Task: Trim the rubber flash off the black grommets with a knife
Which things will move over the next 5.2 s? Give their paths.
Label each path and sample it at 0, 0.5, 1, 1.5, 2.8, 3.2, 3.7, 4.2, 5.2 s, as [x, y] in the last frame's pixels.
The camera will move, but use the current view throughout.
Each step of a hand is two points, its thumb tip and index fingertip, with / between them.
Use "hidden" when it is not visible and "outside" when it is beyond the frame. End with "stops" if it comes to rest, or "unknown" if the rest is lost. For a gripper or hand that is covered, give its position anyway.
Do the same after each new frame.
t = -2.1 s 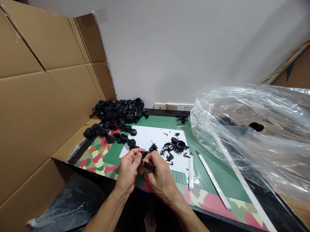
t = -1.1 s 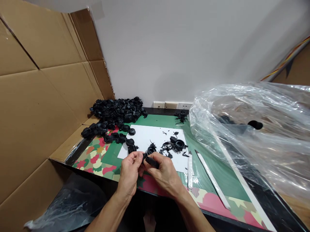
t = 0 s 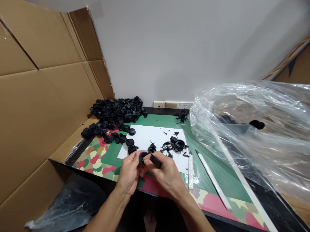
black-handled trimming knife: [155, 161] [152, 161] [182, 161] [193, 179] [181, 204] [178, 193] [197, 188] [199, 167] [167, 158]
black rubber grommet: [143, 158] [145, 157] [141, 162] [140, 175] [148, 187] [149, 184] [148, 176] [147, 167] [154, 158]
left hand: [142, 151]/[147, 153] [145, 153]/[143, 150] [140, 154]/[145, 156] [137, 166]/[144, 171] [147, 171]/[153, 182] [148, 169]/[152, 182] [148, 164]/[153, 173] [145, 156]/[151, 166] [155, 158]/[153, 151]
right hand: [147, 159]/[146, 167] [148, 160]/[148, 166] [170, 158]/[172, 167] [177, 173]/[170, 172] [158, 204]/[159, 195] [159, 192]/[159, 187] [175, 180]/[174, 178] [187, 165]/[181, 170] [156, 159]/[157, 162]

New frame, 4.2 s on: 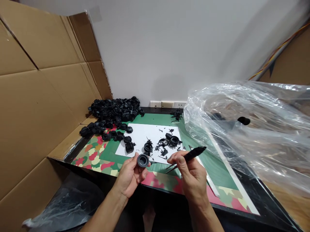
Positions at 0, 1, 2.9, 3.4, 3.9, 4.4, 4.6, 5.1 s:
black-handled trimming knife: [189, 157] [161, 152] [157, 151] [159, 152] [151, 156] [167, 151] [164, 152] [168, 149]
black rubber grommet: [143, 160] [149, 152] [145, 152] [145, 154] [144, 157] [150, 154] [148, 152] [152, 149]
left hand: [140, 150]/[146, 159] [150, 151]/[148, 146] [140, 148]/[142, 155] [140, 148]/[142, 156] [143, 148]/[143, 155] [146, 145]/[144, 154] [143, 146]/[143, 152] [144, 143]/[143, 146]
right hand: [178, 156]/[174, 161] [151, 152]/[152, 156] [148, 153]/[150, 156] [147, 152]/[148, 152] [148, 155]/[143, 155] [156, 150]/[157, 153] [151, 153]/[157, 154] [154, 148]/[157, 155]

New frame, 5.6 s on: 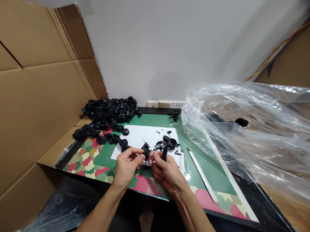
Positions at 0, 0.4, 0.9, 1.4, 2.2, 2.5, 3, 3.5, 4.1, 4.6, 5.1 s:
black-handled trimming knife: [165, 154] [161, 156] [160, 162] [151, 173] [164, 152] [163, 152] [161, 154] [163, 155] [169, 163] [235, 146] [249, 128]
black rubber grommet: [147, 154] [146, 156] [143, 156] [143, 156] [148, 155] [148, 157] [144, 156] [144, 156] [156, 150] [203, 136] hidden
left hand: [145, 155]/[144, 153] [144, 153]/[142, 159] [135, 150]/[137, 158] [138, 153]/[140, 157] [145, 156]/[143, 158] [145, 155]/[143, 160] [141, 150]/[137, 158] [141, 150]/[137, 159] [152, 149]/[151, 155] [145, 140]/[140, 142] [143, 143]/[143, 147]
right hand: [153, 152]/[151, 158] [147, 154]/[150, 163] [148, 159]/[147, 162] [158, 169]/[143, 161] [149, 153]/[153, 160] [149, 153]/[152, 162] [147, 154]/[151, 160] [148, 155]/[152, 160] [160, 156]/[157, 160] [213, 138]/[208, 142] [229, 122]/[222, 119]

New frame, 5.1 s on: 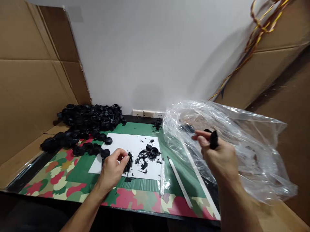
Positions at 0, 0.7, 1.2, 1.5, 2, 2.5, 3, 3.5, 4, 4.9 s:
black-handled trimming knife: [213, 140] [168, 168] [156, 165] [147, 165] [143, 167] [158, 162] [131, 163] [164, 157] [151, 161] [142, 165]
black rubber grommet: [128, 162] [127, 162] [126, 160] [133, 162] [130, 164] [111, 155] [122, 163] [105, 158] [117, 164] [125, 166]
left hand: [127, 155]/[127, 159] [127, 158]/[124, 159] [128, 158]/[123, 156] [129, 160]/[122, 148] [128, 165]/[138, 160] [114, 151]/[113, 147] [116, 164]/[125, 157] [109, 157]/[107, 154] [121, 165]/[115, 158] [128, 171]/[127, 162]
right hand: [199, 135]/[194, 132] [159, 160]/[149, 172] [141, 159]/[141, 167] [141, 160]/[138, 163] [135, 163]/[134, 166] [148, 159]/[146, 159] [126, 161]/[128, 168] [149, 154]/[153, 163] [139, 159]/[136, 157] [132, 165]/[130, 164]

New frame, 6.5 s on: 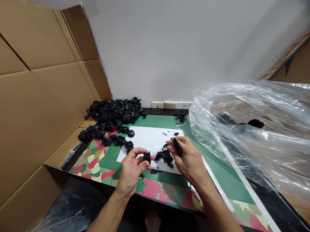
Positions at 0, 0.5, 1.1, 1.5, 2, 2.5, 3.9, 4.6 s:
black-handled trimming knife: [177, 148] [181, 155] [167, 157] [171, 159] [173, 161] [172, 160] [167, 162] [186, 162]
black rubber grommet: [147, 158] [146, 155] [151, 158] [151, 158] [153, 159] [152, 157] [150, 159] [148, 156]
left hand: [152, 160]/[145, 152] [144, 154]/[147, 151] [156, 163]/[150, 154] [154, 163]/[146, 155] [154, 160]/[149, 160] [148, 155]/[146, 159] [146, 155]/[149, 152] [150, 157]/[149, 152]
right hand: [171, 145]/[167, 144] [163, 155]/[164, 159] [153, 159]/[155, 163] [153, 158]/[153, 161] [155, 159]/[154, 162] [157, 157]/[158, 164] [152, 156]/[153, 164] [176, 158]/[166, 157]

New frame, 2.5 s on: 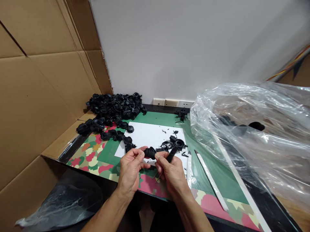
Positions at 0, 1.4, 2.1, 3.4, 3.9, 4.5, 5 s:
black-handled trimming knife: [170, 157] [165, 159] [185, 160] [185, 164] [183, 174] [173, 156] [172, 155]
left hand: [146, 150]/[144, 155] [144, 150]/[148, 148] [148, 153]/[147, 148] [153, 160]/[154, 153] [154, 160]/[154, 153] [153, 159]/[149, 152] [153, 159]/[148, 152]
right hand: [155, 153]/[156, 160] [150, 152]/[151, 161] [175, 155]/[164, 154] [166, 162]/[165, 161] [163, 161]/[159, 163] [158, 157]/[158, 160] [159, 156]/[159, 161]

